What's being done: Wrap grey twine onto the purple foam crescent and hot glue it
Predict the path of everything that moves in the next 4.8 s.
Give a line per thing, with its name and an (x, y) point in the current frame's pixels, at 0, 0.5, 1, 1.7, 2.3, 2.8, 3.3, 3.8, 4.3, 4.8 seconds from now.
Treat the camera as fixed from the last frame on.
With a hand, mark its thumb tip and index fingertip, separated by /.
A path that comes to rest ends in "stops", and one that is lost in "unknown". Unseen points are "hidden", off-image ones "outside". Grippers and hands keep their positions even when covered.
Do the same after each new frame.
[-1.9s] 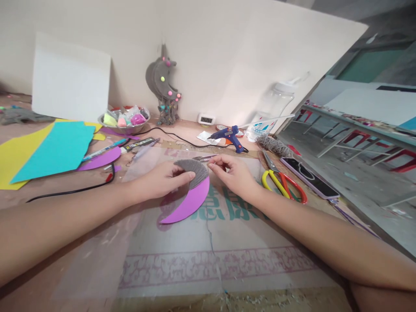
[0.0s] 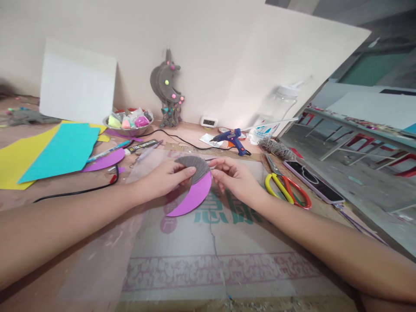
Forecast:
purple foam crescent partly wrapped in grey twine: (200, 181) (200, 185) (201, 182) (202, 173) (202, 172) (201, 167) (201, 165) (201, 165) (200, 163) (193, 159)
blue hot glue gun: (231, 137) (231, 137) (231, 137) (231, 137) (231, 137) (231, 137) (231, 137) (232, 138) (257, 132) (228, 156)
left hand: (197, 169)/(186, 187) (198, 174)/(185, 189) (198, 171)/(186, 186) (194, 162)/(184, 180) (195, 163)/(188, 177) (194, 157)/(183, 170) (193, 160)/(182, 170) (193, 160)/(184, 171) (191, 159)/(182, 171) (185, 155)/(178, 168)
right hand: (211, 171)/(209, 166) (211, 170)/(212, 174) (210, 172)/(204, 172) (214, 170)/(218, 169) (218, 180)/(212, 181) (224, 166)/(227, 172) (241, 150)/(245, 138) (240, 153)/(237, 145) (244, 144)/(246, 143) (226, 168)/(222, 169)

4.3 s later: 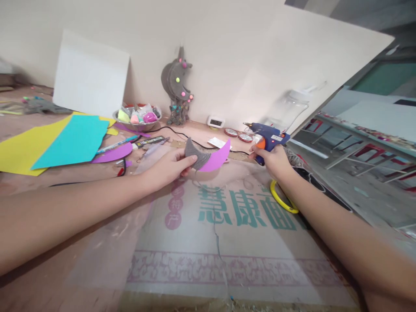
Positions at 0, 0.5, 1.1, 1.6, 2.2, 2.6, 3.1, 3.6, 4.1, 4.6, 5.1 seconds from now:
blue hot glue gun: (268, 135) (239, 157) (235, 177) (231, 178) (232, 179) (232, 178) (233, 177) (236, 175) (239, 171) (242, 168) (244, 166)
right hand: (252, 147)/(254, 146) (233, 170)/(229, 170) (223, 183)/(230, 184) (221, 185)/(226, 181) (221, 184)/(228, 183) (221, 184)/(229, 184) (222, 183)/(229, 182) (225, 180)/(227, 178) (226, 176)/(228, 171) (228, 173)/(229, 171) (230, 170)/(231, 170)

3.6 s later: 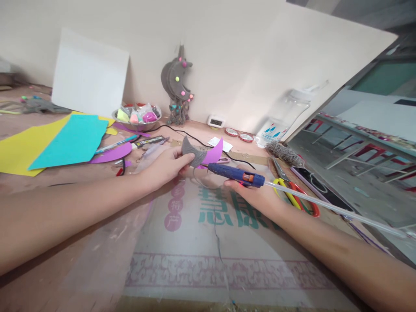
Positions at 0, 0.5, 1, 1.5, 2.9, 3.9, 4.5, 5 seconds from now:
purple foam crescent partly wrapped in grey twine: (204, 158) (204, 159) (204, 161) (205, 161) (205, 162) (209, 165) stops
blue hot glue gun: (237, 175) (240, 171) (242, 169) (243, 167) (243, 167) (239, 137) (229, 128) (236, 131)
right hand: (226, 180)/(228, 179) (227, 177)/(228, 171) (229, 173)/(230, 171) (230, 170)/(231, 170) (231, 172)/(234, 173) (236, 140)/(238, 143) (225, 129)/(228, 136) (231, 131)/(229, 142)

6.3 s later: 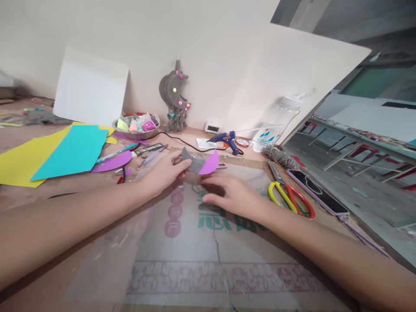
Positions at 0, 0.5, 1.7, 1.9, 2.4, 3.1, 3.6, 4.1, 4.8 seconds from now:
purple foam crescent partly wrapped in grey twine: (202, 166) (206, 171) (205, 182) (204, 183) (206, 186) (209, 190) (207, 177) (204, 168) (215, 170)
left hand: (195, 162)/(191, 163) (199, 177)/(200, 170) (196, 169)/(197, 167) (193, 167)/(197, 164) (195, 169)/(199, 166) (196, 171)/(201, 169) (192, 162)/(195, 159) (186, 157)/(188, 154) (198, 174)/(199, 164)
right hand: (204, 196)/(202, 186) (215, 178)/(210, 183) (217, 178)/(212, 179) (217, 178)/(212, 178) (217, 175)/(219, 177) (221, 169)/(223, 173) (224, 164)/(221, 167) (229, 165)/(225, 181) (220, 169)/(224, 186)

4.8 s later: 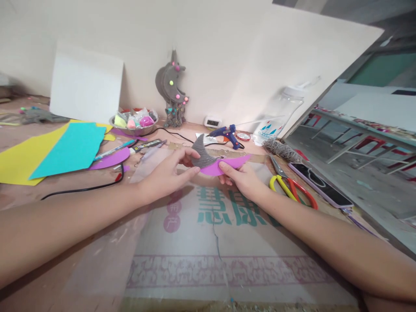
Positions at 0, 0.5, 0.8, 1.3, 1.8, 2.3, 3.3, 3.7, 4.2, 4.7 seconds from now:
left hand: (197, 169)/(198, 159) (191, 156)/(196, 149) (195, 155)/(195, 167) (192, 161)/(192, 169) (195, 158)/(194, 167) (178, 149)/(179, 160) (187, 151)/(185, 162) (198, 161)/(196, 157) (193, 159)/(190, 157) (188, 154)/(186, 161)

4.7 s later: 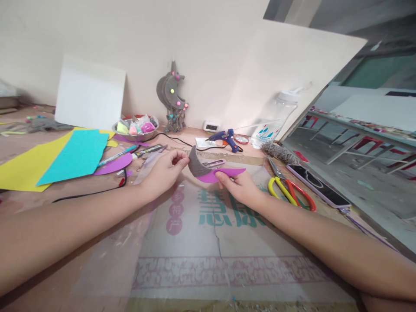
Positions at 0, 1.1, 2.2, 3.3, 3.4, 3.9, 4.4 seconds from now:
purple foam crescent partly wrapped in grey twine: (209, 174) (210, 172) (208, 183) (206, 190) (206, 190) (206, 180) (206, 170)
left hand: (188, 158)/(187, 165) (191, 158)/(188, 167) (195, 163)/(193, 170) (197, 168)/(196, 173) (197, 168)/(196, 173) (192, 160)/(189, 167) (196, 159)/(194, 164)
right hand: (216, 172)/(223, 187) (234, 152)/(228, 159) (226, 162)/(224, 163) (210, 178)/(212, 181) (211, 177)/(212, 179) (229, 155)/(223, 161) (216, 176)/(218, 173)

